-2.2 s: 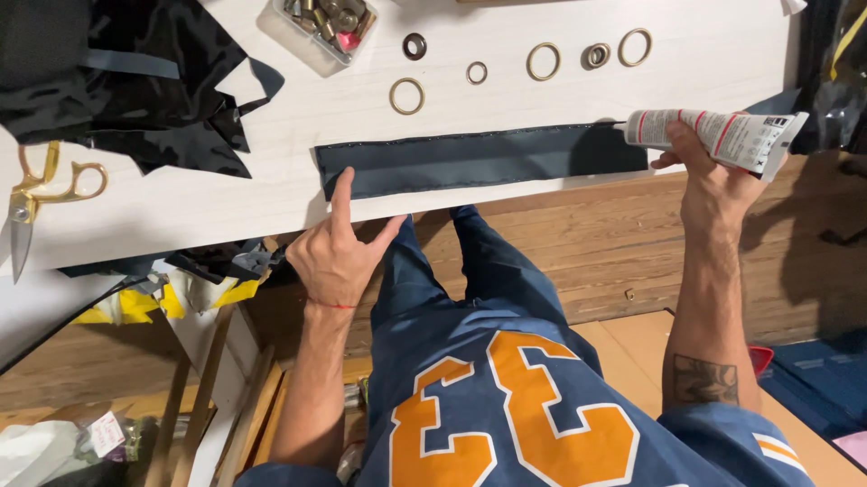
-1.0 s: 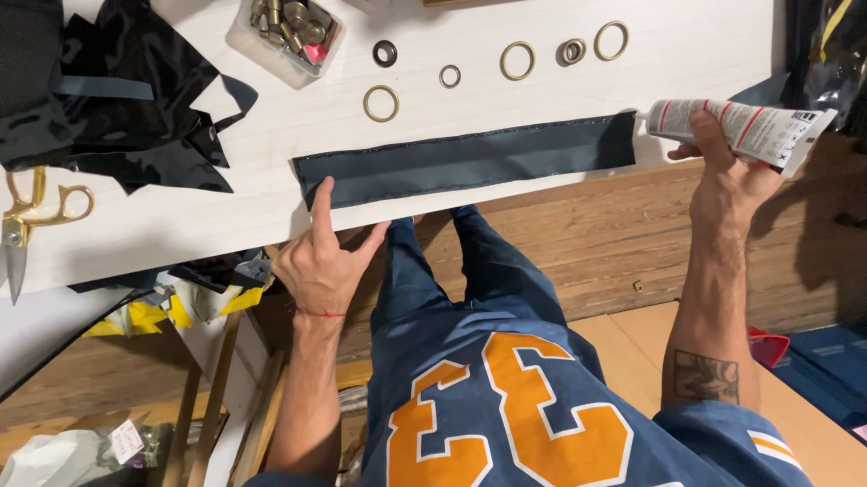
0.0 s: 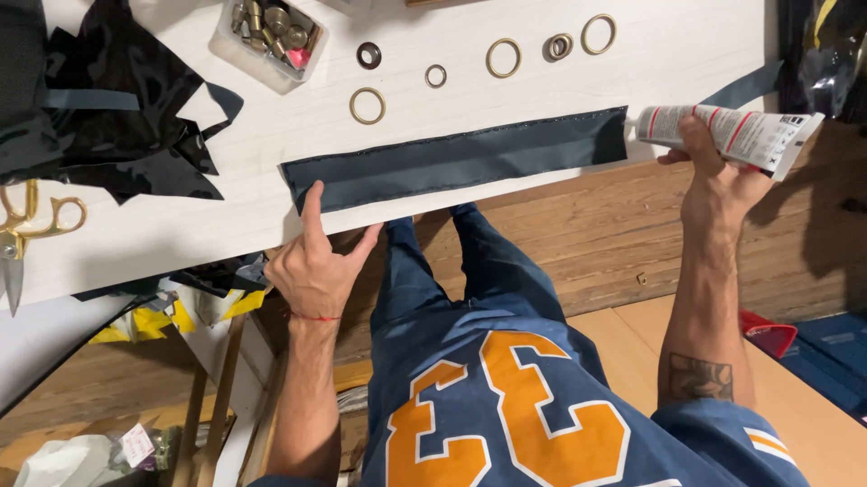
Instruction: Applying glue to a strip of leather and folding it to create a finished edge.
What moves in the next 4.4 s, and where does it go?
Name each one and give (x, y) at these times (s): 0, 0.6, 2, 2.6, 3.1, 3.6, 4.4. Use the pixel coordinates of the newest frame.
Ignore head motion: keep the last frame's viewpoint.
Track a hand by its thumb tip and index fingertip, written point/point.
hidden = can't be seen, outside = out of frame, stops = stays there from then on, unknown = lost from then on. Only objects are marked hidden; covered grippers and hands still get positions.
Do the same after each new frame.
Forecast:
white B-7000 glue tube: (729, 135) (720, 164) (676, 168) (659, 163) (638, 169) (626, 166) (592, 155)
right hand: (691, 123)/(703, 114) (685, 152)/(704, 145) (643, 159)/(665, 145) (627, 158)/(646, 147) (602, 162)/(618, 163) (594, 161)/(610, 156) (563, 151)/(580, 150)

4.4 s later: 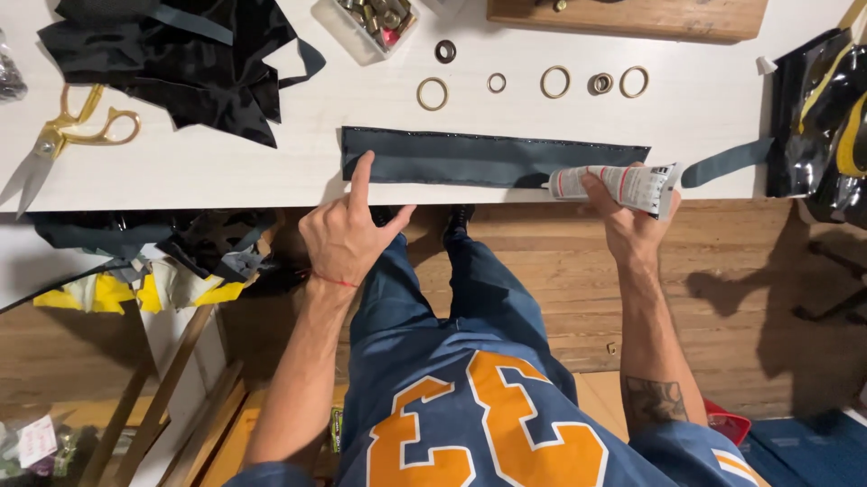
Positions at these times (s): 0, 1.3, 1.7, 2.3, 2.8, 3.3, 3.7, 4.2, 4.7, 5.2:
white B-7000 glue tube: (614, 187) (575, 173) (562, 170) (542, 164) (523, 163) (516, 167) (538, 146) (538, 134) (540, 125) (525, 129)
left hand: (410, 205)/(367, 152) (409, 204)/(363, 150) (409, 204)/(361, 150) (411, 203)/(362, 150) (412, 207)/(365, 150) (422, 207)/(386, 157) (420, 206)/(383, 156) (420, 200)/(374, 149) stops
right hand: (590, 179)/(604, 182) (550, 167)/(560, 169) (535, 167)/(542, 166) (513, 161)/(521, 158) (498, 159)/(506, 160) (496, 170)/(517, 175) (522, 156)/(523, 150) (515, 148)/(518, 139) (521, 143)/(524, 132) (505, 145)/(508, 127)

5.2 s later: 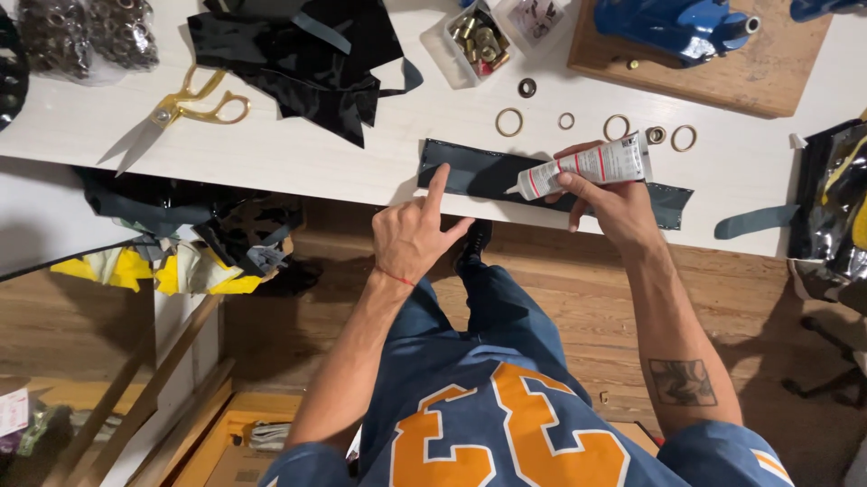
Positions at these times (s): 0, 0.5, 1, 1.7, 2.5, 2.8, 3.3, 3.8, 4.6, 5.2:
white B-7000 glue tube: (583, 168) (494, 174) (483, 178) (497, 185) (527, 184) (535, 183) (552, 187) (562, 187) (575, 190) (552, 169)
left hand: (471, 220)/(442, 165) (424, 224)/(394, 194) (418, 222)/(409, 192) (406, 216)/(408, 191) stops
right hand: (563, 179)/(565, 163) (476, 181)/(484, 168) (463, 184)/(471, 175) (475, 190)/(487, 186) (500, 191)/(513, 191) (509, 187)/(521, 187) (528, 191)/(536, 188) (538, 189)/(547, 188) (551, 192)/(558, 190) (528, 175)/(541, 164)

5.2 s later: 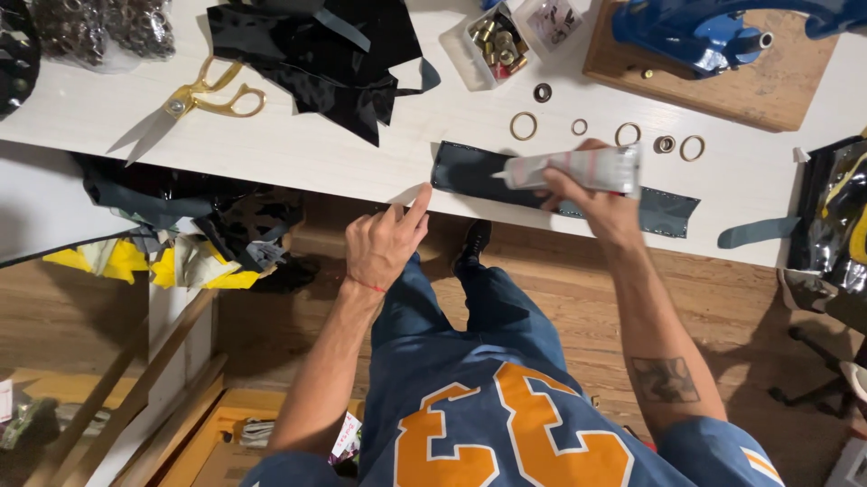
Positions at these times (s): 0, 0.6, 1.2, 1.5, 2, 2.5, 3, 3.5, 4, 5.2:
white B-7000 glue tube: (572, 170) (502, 158) (504, 157) (507, 151) (505, 157) (494, 171) (544, 159) (754, 264) (694, 285) (674, 257)
left hand: (422, 215)/(427, 182) (416, 213)/(426, 185) (415, 213)/(423, 187) (416, 216)/(424, 187) (416, 216)/(423, 188) (415, 217)/(424, 189) (415, 218)/(422, 187) (422, 232)/(407, 194) (566, 273)/(574, 220) (564, 270)/(582, 216)
right hand: (548, 176)/(560, 165) (479, 164)/(486, 155) (481, 161)/(491, 158) (485, 154)/(491, 148) (484, 159)/(491, 153) (474, 175)/(483, 168) (524, 162)/(531, 152) (773, 265)/(754, 259) (685, 278)/(691, 268) (657, 248)/(659, 245)

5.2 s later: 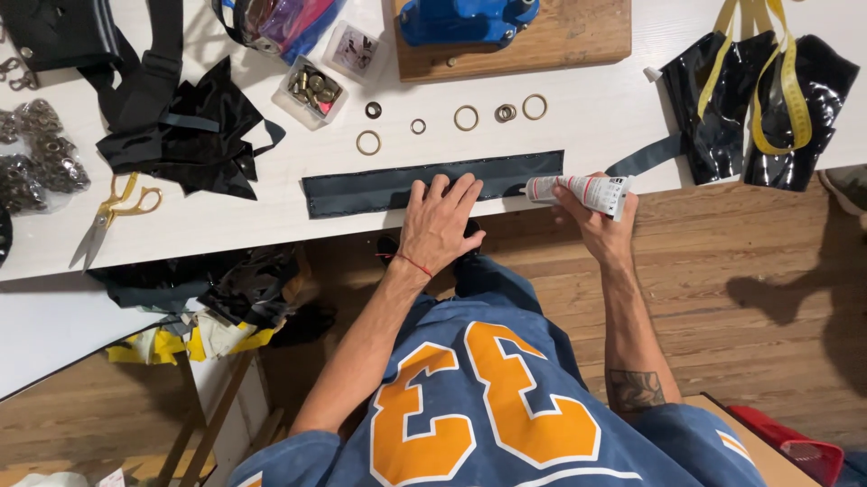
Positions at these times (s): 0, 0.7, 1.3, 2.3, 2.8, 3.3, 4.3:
white B-7000 glue tube: (578, 192) (597, 192) (609, 192) (654, 189) (582, 196) (570, 185) (572, 184)
left hand: (481, 236)/(475, 182) (480, 235)/(474, 183) (480, 236)/(474, 183) (486, 235)/(479, 183) (610, 219)/(602, 165) (613, 209)/(603, 164) (602, 202)/(587, 154)
right hand: (558, 189)/(563, 185) (576, 188)/(582, 184) (591, 185)/(595, 184) (670, 184)/(652, 188) (622, 211)/(582, 191) (564, 223)/(573, 178) (549, 227)/(582, 171)

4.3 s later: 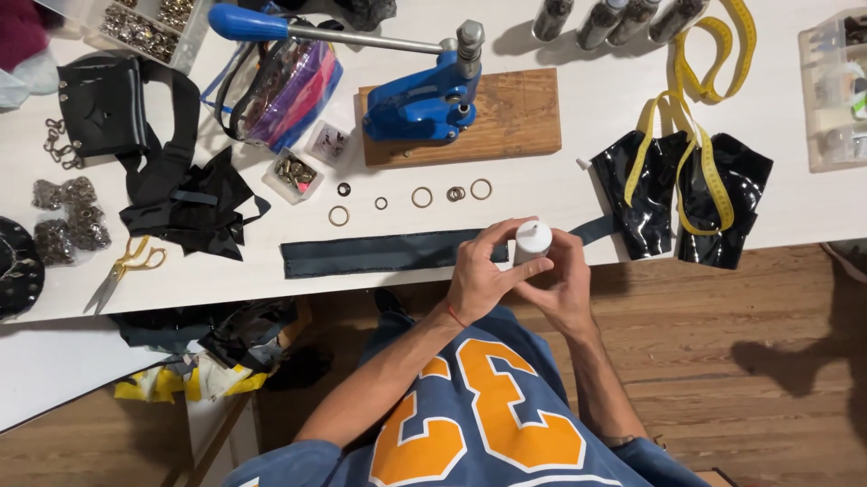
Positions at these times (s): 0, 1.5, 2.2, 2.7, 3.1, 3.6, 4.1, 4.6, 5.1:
white B-7000 glue tube: (532, 243) (558, 166) stops
left hand: (547, 267)/(534, 222) (316, 278)/(290, 222) (323, 272)/(303, 214) (305, 275)/(291, 226) (307, 277)/(294, 229) (402, 248)/(399, 213) (453, 243)/(455, 215) (447, 247)/(456, 236) (420, 256)/(412, 217)
right hand: (509, 285)/(538, 233) (386, 261)/(389, 217) (347, 275)/(339, 214) (345, 283)/(334, 220) (382, 259)/(393, 193) (507, 229)/(499, 185) (508, 244)/(494, 215) (503, 267)/(494, 236) (516, 258)/(518, 215)

